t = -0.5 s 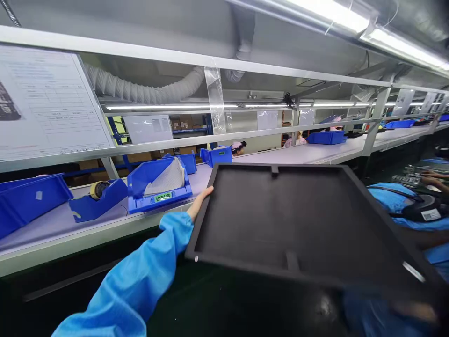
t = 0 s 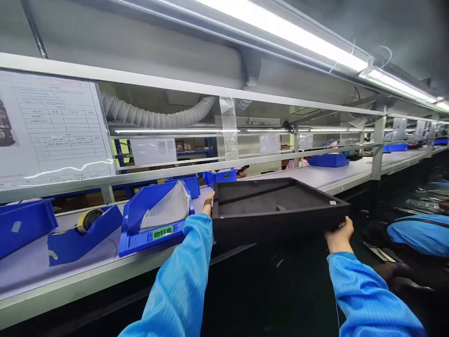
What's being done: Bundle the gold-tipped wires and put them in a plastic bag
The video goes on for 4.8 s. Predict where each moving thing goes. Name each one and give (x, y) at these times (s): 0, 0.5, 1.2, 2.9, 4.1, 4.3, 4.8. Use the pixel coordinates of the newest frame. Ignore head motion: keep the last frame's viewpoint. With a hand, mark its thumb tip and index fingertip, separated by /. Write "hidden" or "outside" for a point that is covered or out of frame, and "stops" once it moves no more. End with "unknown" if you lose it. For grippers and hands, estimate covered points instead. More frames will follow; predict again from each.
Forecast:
stack of black trays: (275, 211) (246, 202) stops
right hand: (346, 213)/(337, 207) (306, 199)/(303, 199) unknown

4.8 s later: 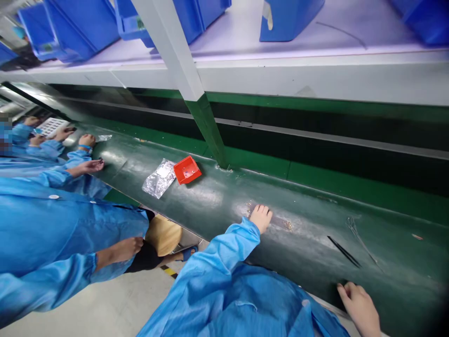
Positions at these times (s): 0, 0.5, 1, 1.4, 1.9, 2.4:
bundle of gold-tipped wires: (270, 218) (266, 226) (265, 220) (265, 210) (316, 232) (309, 236)
left hand: (265, 223)/(272, 213) (272, 226)/(271, 225) (268, 223)/(267, 217) (273, 216)/(270, 214) (363, 260)/(333, 262) (364, 266)/(345, 281)
right hand: (338, 284)/(345, 296) (338, 282)/(345, 295) (337, 280)/(341, 291) (339, 282)/(343, 290) (339, 242)/(312, 240) (348, 246)/(330, 238)

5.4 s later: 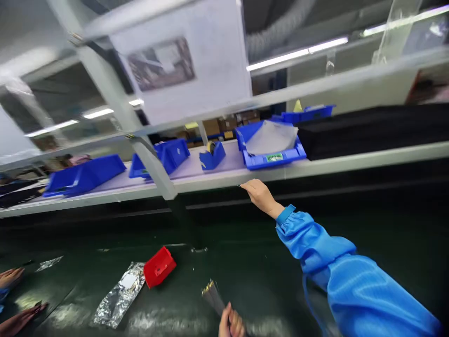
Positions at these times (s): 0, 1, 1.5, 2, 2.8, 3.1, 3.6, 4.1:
bundle of gold-tipped wires: (219, 307) (233, 311) (232, 292) (231, 269) (249, 248) (238, 241) (241, 235) (236, 211)
blue bin with green label: (270, 145) (270, 145) (270, 145) (275, 161) (283, 191) (281, 189) (277, 183) (265, 158)
white paper sheets: (271, 138) (271, 138) (271, 138) (277, 153) (279, 180) (262, 176) (257, 164) (266, 147)
left hand: (226, 292)/(232, 304) (236, 299)/(234, 320) unknown
right hand: (248, 187)/(240, 186) (345, 287)/(340, 284) (282, 173)/(279, 164) (275, 190)/(269, 178) (325, 184)/(350, 197) (279, 138)/(285, 155) (289, 111)/(276, 124) (305, 120)/(294, 125)

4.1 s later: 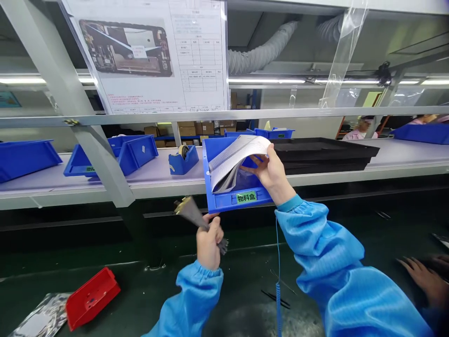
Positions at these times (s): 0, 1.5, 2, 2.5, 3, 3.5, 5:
bundle of gold-tipped wires: (202, 225) (232, 142) (233, 156) (235, 200) (237, 256) (207, 305) (214, 333)
clear plastic bag with white label: (242, 180) (232, 172) (259, 224) (285, 274) (257, 325) (242, 286) (231, 271)
blue bin with green label: (240, 174) (240, 174) (240, 174) (237, 164) (236, 173) stops
white paper sheets: (237, 161) (241, 137) (243, 144) (242, 164) stops
left hand: (216, 215)/(213, 220) (227, 146)/(225, 144) (230, 157)/(228, 156) (232, 195)/(238, 181) (238, 257)/(238, 248) (210, 312)/(204, 327) (217, 319)/(222, 330)
right hand: (270, 143)/(261, 145) (239, 157)/(241, 163) unknown

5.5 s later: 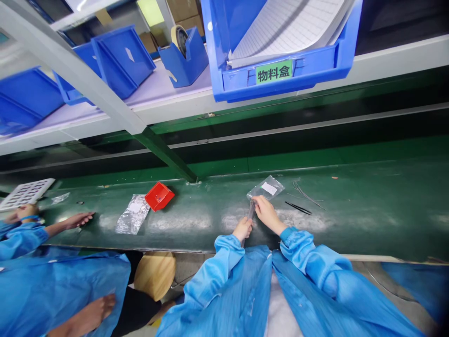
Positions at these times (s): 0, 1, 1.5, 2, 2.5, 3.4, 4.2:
clear plastic bag with white label: (266, 190) (270, 187) (272, 195) (264, 193) (263, 189) (241, 198) (235, 207)
left hand: (252, 218)/(255, 222) (250, 211)/(250, 218) (245, 215)/(248, 221) (250, 221)/(251, 227) (249, 214)/(250, 220) (245, 225)/(244, 213) (237, 212)/(242, 214)
right hand: (258, 206)/(251, 200) (255, 212)/(251, 212) (252, 210)/(257, 204) (256, 201)/(254, 203) (253, 210)/(249, 211) (253, 207)/(254, 199) (246, 217)/(248, 220)

